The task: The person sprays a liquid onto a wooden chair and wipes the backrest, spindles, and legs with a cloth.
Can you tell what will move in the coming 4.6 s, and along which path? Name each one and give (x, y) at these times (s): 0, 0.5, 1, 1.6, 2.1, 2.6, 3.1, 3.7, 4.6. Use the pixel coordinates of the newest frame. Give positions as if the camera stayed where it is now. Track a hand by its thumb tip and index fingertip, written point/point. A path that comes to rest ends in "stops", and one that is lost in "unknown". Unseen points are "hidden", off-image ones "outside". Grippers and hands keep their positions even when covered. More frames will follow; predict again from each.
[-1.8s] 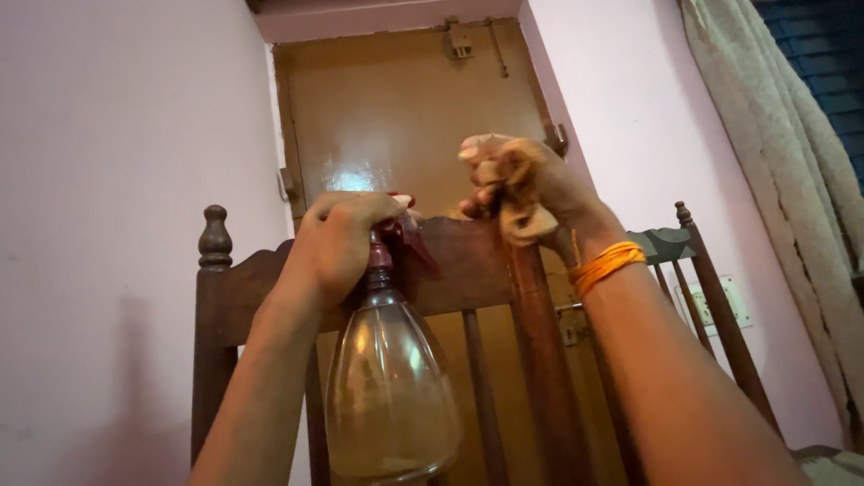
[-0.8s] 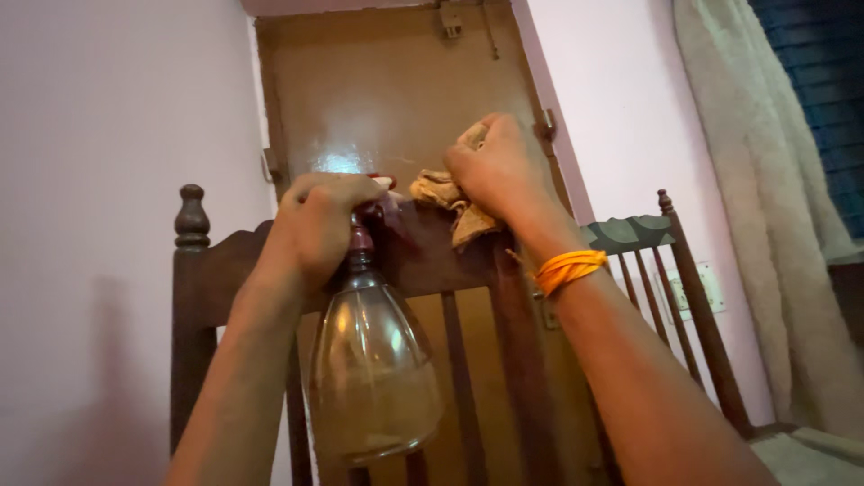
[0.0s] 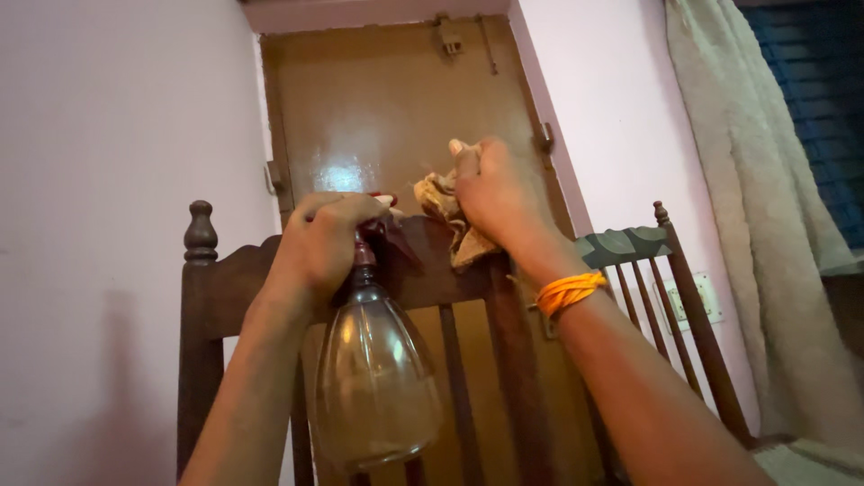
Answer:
clear spray bottle with red trigger: (373, 344) (374, 342) (350, 336) (360, 335) (364, 339) (375, 346) (371, 338) (373, 341) (379, 338)
tan cleaning cloth: (452, 216) (491, 195) (481, 184) (456, 269) (463, 292) (516, 243) (485, 241) (463, 298) (468, 261)
right hand: (460, 146)/(475, 165) (473, 141)/(455, 177) (494, 106)/(501, 115) (458, 196)/(466, 166) (482, 245)/(501, 199) (469, 196)/(464, 212) (465, 198)/(456, 204) (465, 233)/(499, 209) (461, 201)/(490, 223)

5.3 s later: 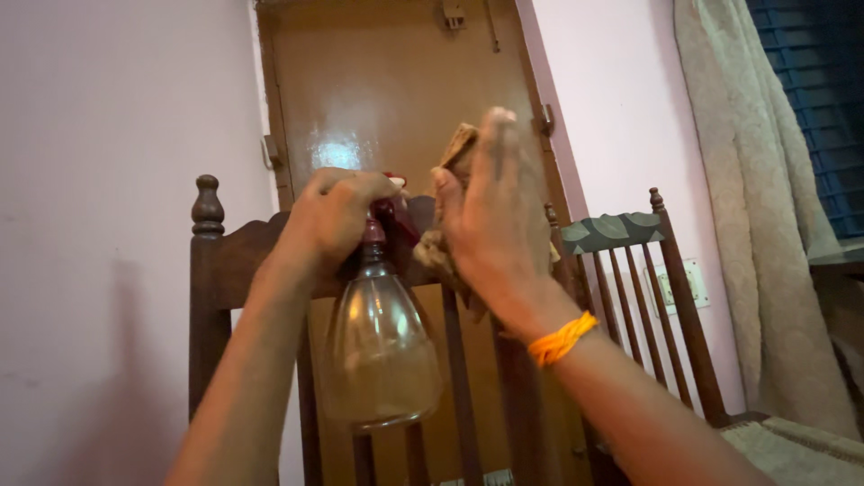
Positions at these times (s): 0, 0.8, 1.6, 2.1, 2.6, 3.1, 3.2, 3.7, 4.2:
clear spray bottle with red trigger: (378, 311) (336, 310) (351, 312) (355, 312) (358, 313) (334, 300) (328, 309) (341, 309) (344, 305)
tan cleaning cloth: (443, 236) (451, 275) (528, 230) (534, 226) (461, 249) (476, 287) (476, 265) (540, 228) (551, 214)
right hand: (441, 174)/(490, 121) (463, 263)/(439, 202) (437, 245)/(431, 187) (449, 236)/(441, 172) (482, 214)/(471, 164) (497, 255)/(477, 208) (496, 230)/(478, 186) (481, 252)/(445, 201) (477, 229)/(442, 190)

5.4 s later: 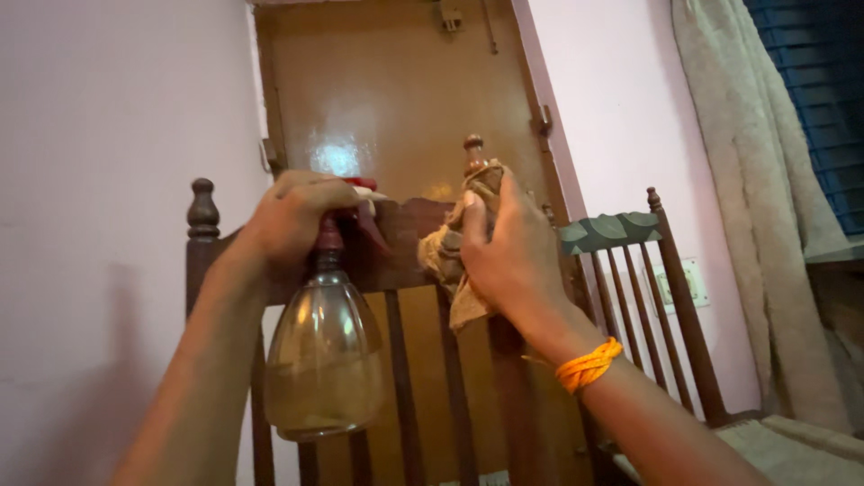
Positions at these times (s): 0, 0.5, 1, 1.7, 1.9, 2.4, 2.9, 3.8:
clear spray bottle with red trigger: (325, 317) (338, 314) (334, 310) (335, 317) (334, 318) (337, 315) (340, 316) (421, 403)
tan cleaning cloth: (452, 250) (459, 249) (485, 252) (507, 281) (524, 311) (497, 270) (526, 377) (507, 464)
left hand: (357, 196)/(367, 215) (358, 197)/(362, 224) (351, 193)/(361, 215) (350, 197)/(362, 222) (351, 193)/(362, 218) (357, 193)/(368, 214) (360, 192)/(372, 212) (418, 258)/(421, 257)
right hand: (474, 199)/(494, 180) (474, 202)/(490, 205) (496, 202)/(476, 224) (499, 236)/(484, 243) (508, 250)/(476, 261) (498, 199)/(496, 260) (548, 311)/(535, 334) (513, 455)/(491, 420)

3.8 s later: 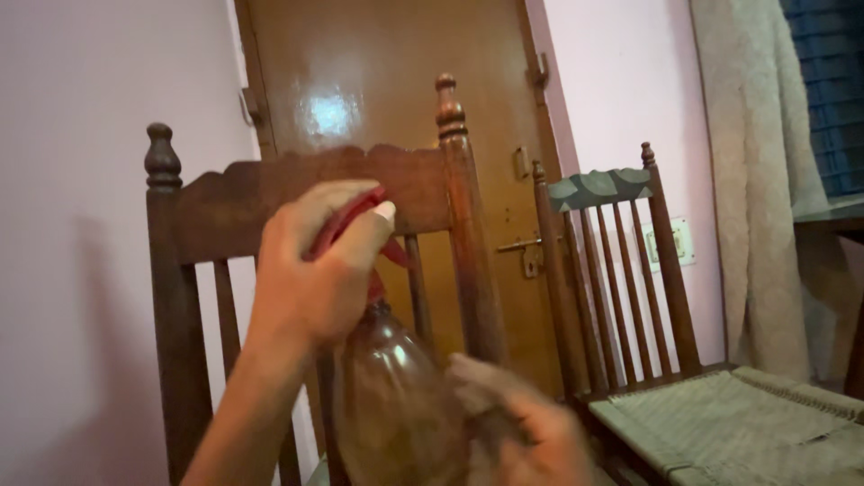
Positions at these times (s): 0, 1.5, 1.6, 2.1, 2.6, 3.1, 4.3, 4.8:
clear spray bottle with red trigger: (387, 362) (451, 468) (451, 470) outside outside outside outside (468, 448)
tan cleaning cloth: (479, 418) (628, 451) (623, 453) (630, 434) (626, 439) (608, 446) (592, 448) (587, 453)
left hand: (384, 210)/(391, 210) (459, 331)/(454, 346) (458, 333)/(455, 349) (458, 351)/(464, 370) (471, 365)/(473, 391) (470, 391)/(474, 399) (473, 386)/(477, 393) (501, 398)/(486, 408)
right hand: (486, 410)/(466, 376) (626, 379)/(602, 353) (624, 377)/(600, 353) (641, 348)/(617, 323) (638, 358)/(610, 333) (618, 365)/(591, 343) (604, 370)/(581, 348) (600, 372)/(576, 354)

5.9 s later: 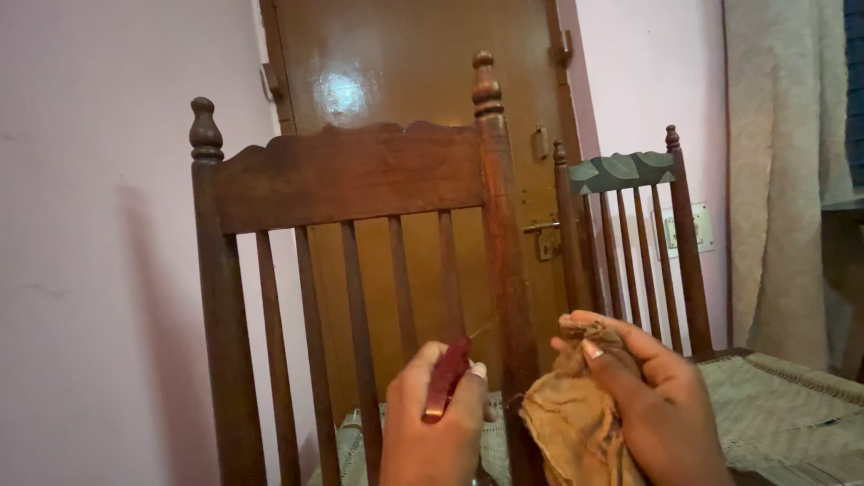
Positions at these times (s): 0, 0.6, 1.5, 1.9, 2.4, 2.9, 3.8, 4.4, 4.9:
clear spray bottle with red trigger: (439, 402) (422, 407) (444, 419) (433, 415) (414, 375) (425, 410) (419, 405) (432, 418) (432, 413)
tan cleaning cloth: (578, 409) (519, 210) (489, 239) (483, 239) (479, 240) (473, 251) (479, 253) (488, 253) (500, 257)
left hand: (480, 364)/(472, 364) (415, 307)/(426, 315) (426, 337)/(428, 339) (422, 335)/(422, 331) (429, 345)/(429, 332) (421, 336)/(420, 338) (421, 341)/(422, 333) (426, 346)/(428, 345) (425, 343)/(426, 340)
right hand: (595, 340)/(575, 322) (552, 133)/(539, 124) (476, 172)/(476, 198) (471, 187)/(473, 204) (473, 186)/(484, 202) (481, 187)/(549, 164) (465, 219)/(464, 217) (475, 239)/(492, 232) (487, 235)/(473, 238)

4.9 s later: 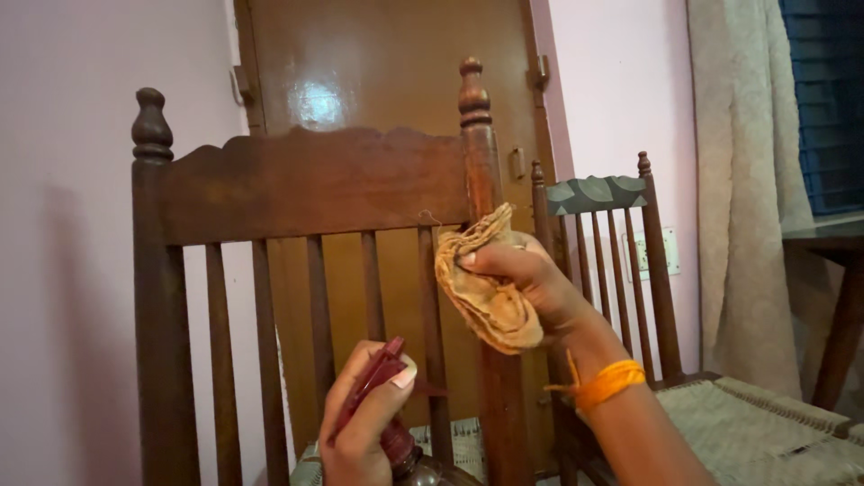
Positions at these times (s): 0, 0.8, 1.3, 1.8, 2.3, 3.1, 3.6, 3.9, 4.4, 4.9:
clear spray bottle with red trigger: (408, 459) (391, 445) (399, 453) stops
tan cleaning cloth: (487, 281) (474, 290) (484, 296) (473, 299) (476, 315) (467, 226) (479, 248) (473, 251) (470, 251) (481, 260)
right hand: (474, 256)/(458, 259) (453, 275)/(455, 270) (474, 277)/(460, 280) (460, 283)/(469, 279) (472, 278)/(486, 277) (459, 194)/(446, 204) (469, 228)/(459, 233) (459, 234)/(451, 228) (456, 238)/(459, 232) (463, 240)/(456, 242)

